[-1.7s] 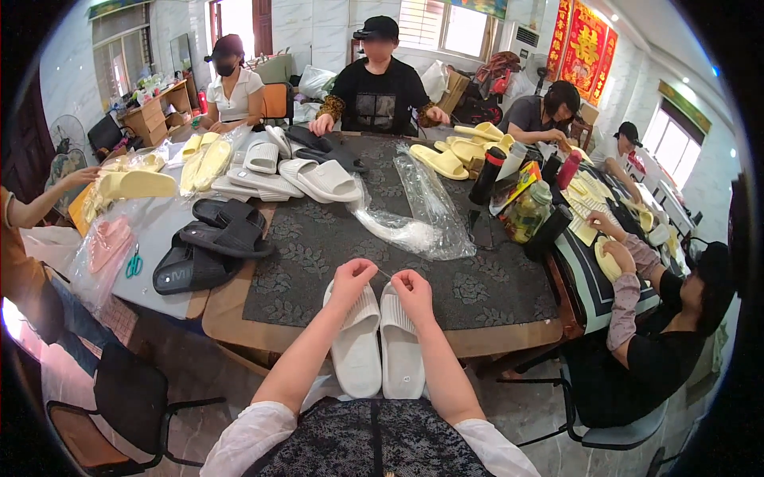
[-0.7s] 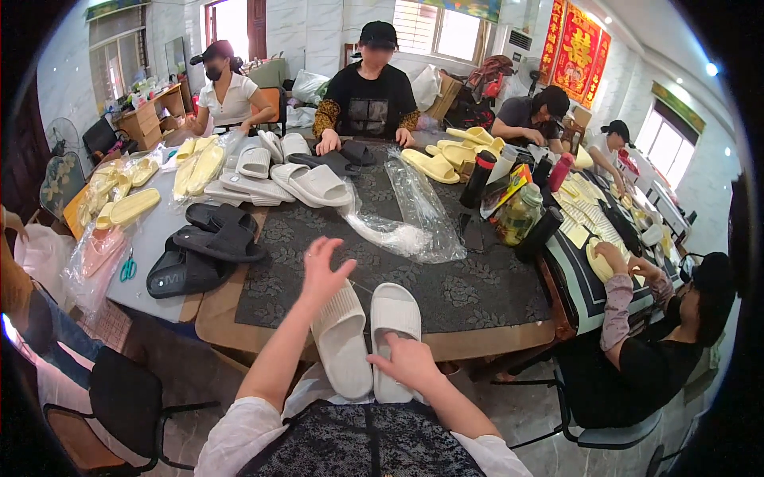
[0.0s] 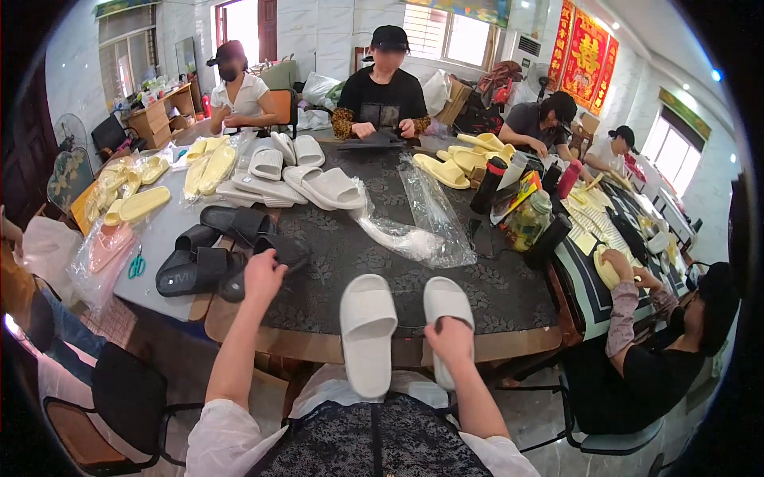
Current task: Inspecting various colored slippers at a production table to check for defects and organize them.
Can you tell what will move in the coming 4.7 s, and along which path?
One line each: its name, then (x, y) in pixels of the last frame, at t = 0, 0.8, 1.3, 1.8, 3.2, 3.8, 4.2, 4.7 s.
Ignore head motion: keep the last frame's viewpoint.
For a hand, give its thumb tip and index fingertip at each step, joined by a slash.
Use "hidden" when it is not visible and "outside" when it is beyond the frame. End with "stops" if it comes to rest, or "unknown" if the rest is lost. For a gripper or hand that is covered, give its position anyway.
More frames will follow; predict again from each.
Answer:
white slipper: (368, 334) (487, 309) stops
white slipper: (449, 328) (533, 314) (526, 322) stops
black slipper: (267, 265) (392, 345) (390, 346) (404, 349) stops
black slipper: (236, 223) (336, 273) (355, 308) (364, 333) (362, 341) stops
left hand: (284, 269)/(274, 255) (336, 279)/(323, 258) (338, 331)/(330, 312) (353, 336)/(348, 326) (381, 269)/(382, 269) (385, 270)/(384, 270) (386, 272)/(385, 271) (390, 277)/(389, 275)
right hand: (429, 325)/(440, 328) (498, 310)/(511, 302) (404, 295)/(413, 295) (390, 293)/(393, 291) (398, 277)/(399, 277) stops

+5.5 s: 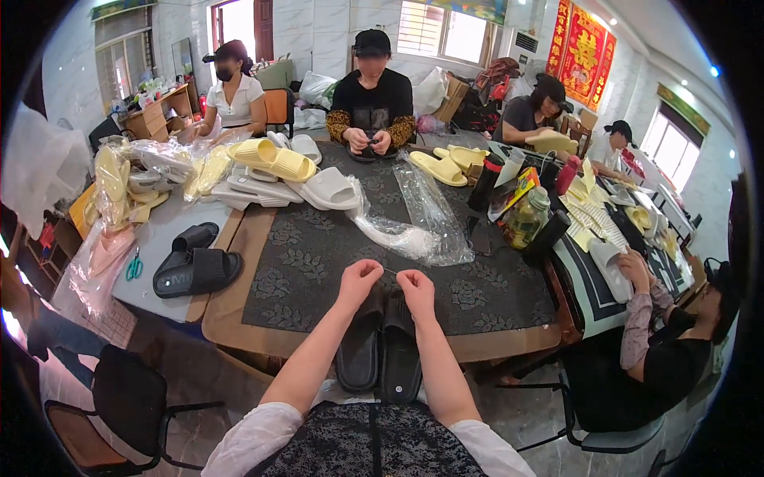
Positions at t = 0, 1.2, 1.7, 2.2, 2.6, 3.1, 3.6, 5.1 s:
black slipper: (400, 348) (400, 348) (400, 348) (400, 348) (401, 343) (465, 349) (522, 317) (633, 266)
black slipper: (359, 342) (359, 342) (359, 342) (359, 342) (349, 333) (413, 303) (486, 310) (503, 295)
black slipper: (197, 273) (197, 273) (197, 273) (197, 273) (222, 277) (368, 327) (387, 340) (407, 348)
black slipper: (192, 241) (192, 241) (192, 241) (192, 241) (189, 256) (302, 291) (321, 291) (361, 345)
left hand: (382, 271)/(381, 270) (385, 275)/(384, 274) (384, 269)/(384, 267) (256, 253)/(249, 245) (235, 276)/(221, 272) (377, 336)/(375, 325) (334, 299)/(327, 279) (383, 291)/(379, 278)
right hand: (398, 275)/(398, 274) (396, 277)/(397, 275) (404, 273)/(404, 273) (413, 307)/(414, 305) (368, 339)/(395, 336) (463, 304)/(475, 313) (473, 303)/(499, 289) (411, 276)/(411, 276)

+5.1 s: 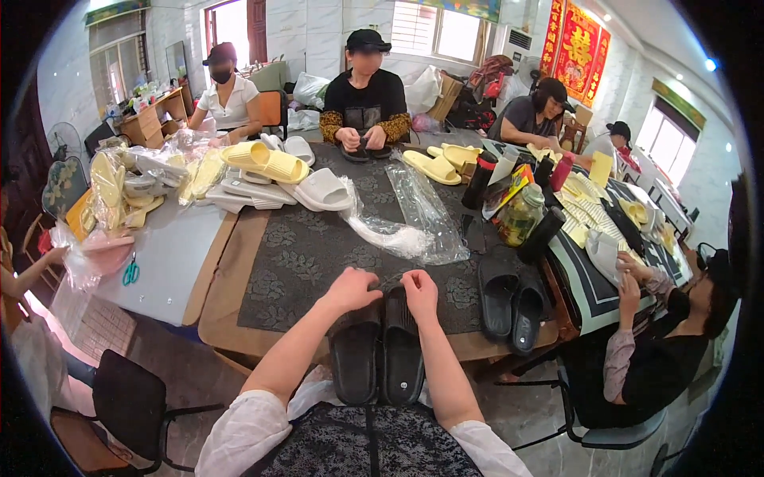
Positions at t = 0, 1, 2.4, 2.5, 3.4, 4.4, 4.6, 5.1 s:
right hand: (404, 276)/(405, 276) (399, 281)/(399, 282) (392, 284)/(392, 285) stops

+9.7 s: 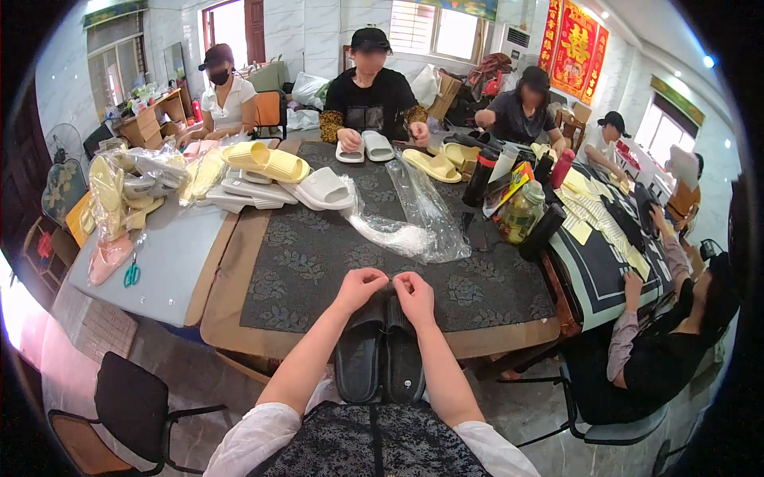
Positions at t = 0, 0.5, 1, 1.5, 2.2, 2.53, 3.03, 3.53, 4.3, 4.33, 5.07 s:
black slipper: (403, 349) (403, 349) (403, 349) (403, 349) (403, 349) (403, 349) (403, 349) (403, 349) (410, 321) (409, 321) (476, 310)
black slipper: (359, 348) (359, 348) (359, 348) (359, 348) (359, 348) (359, 348) (359, 348) (359, 348) (360, 337) (358, 337) (438, 332)
yellow slipper: (251, 156) (251, 156) (251, 156) (251, 156) (251, 156) (251, 156) (251, 156) (251, 156) (251, 153) (249, 154) (259, 198)
yellow slipper: (282, 167) (282, 167) (282, 167) (282, 167) (282, 167) (282, 167) (282, 167) (282, 167) (281, 163) (280, 164) (269, 209)
left hand: (385, 280)/(384, 278) (380, 275)/(379, 275) (387, 282)/(386, 281) (381, 274)/(380, 273) (383, 278)/(382, 276) (386, 281)/(384, 280) (380, 275)/(379, 274) (363, 262)/(366, 264) (291, 170)/(271, 159) (289, 171)/(271, 160) (238, 188)/(254, 194)
right hand: (395, 282)/(397, 282) (401, 278)/(402, 277) (395, 281)/(396, 281) (404, 277)/(404, 276) (400, 279)/(401, 278) (397, 280)/(398, 280) (403, 277)/(405, 277) (416, 280)/(418, 282) (377, 337)/(405, 333) (376, 338)/(405, 333) (463, 321)/(471, 325)

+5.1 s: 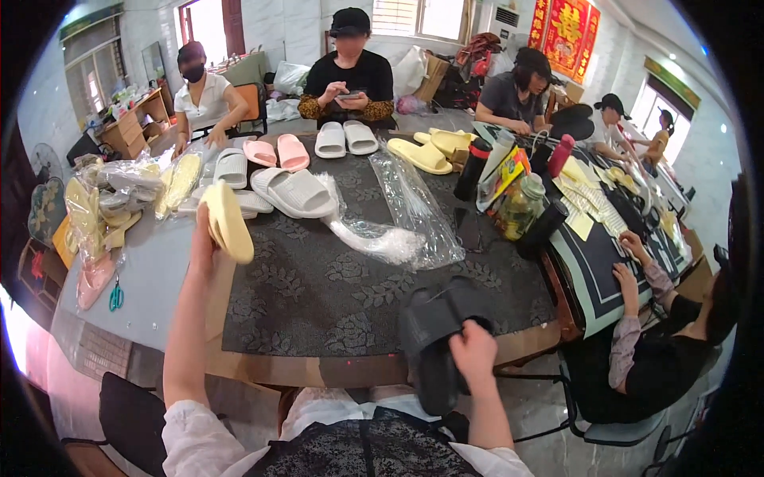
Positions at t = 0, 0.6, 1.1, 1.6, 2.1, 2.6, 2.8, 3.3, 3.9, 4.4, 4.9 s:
black slipper: (469, 324) (533, 306) (530, 308) (530, 308) (530, 308) (530, 308) (530, 308) hidden hidden hidden hidden
black slipper: (429, 348) (496, 308) stops
yellow slipper: (222, 217) (332, 335) (326, 333) (348, 345) stops
yellow slipper: (235, 228) (378, 332) (384, 329) (400, 343) stops
left hand: (202, 207)/(221, 209) (331, 348)/(336, 323) (336, 335)/(317, 307) (347, 329)/(363, 307) (360, 324)/(370, 306) (359, 324)/(370, 306) (357, 324)/(369, 306) (359, 324)/(363, 302) (361, 350)/(362, 346) (333, 328)/(330, 319) (324, 298)/(335, 290)
right hand: (456, 335)/(465, 337) (491, 302)/(517, 286) (378, 341)/(400, 305) (407, 329)/(392, 313) (427, 259)/(431, 252) (449, 244)/(445, 244) (512, 261)/(504, 260) (552, 310)/(550, 290) (375, 356)/(375, 339) (385, 380)/(392, 379) (349, 333)/(359, 341)

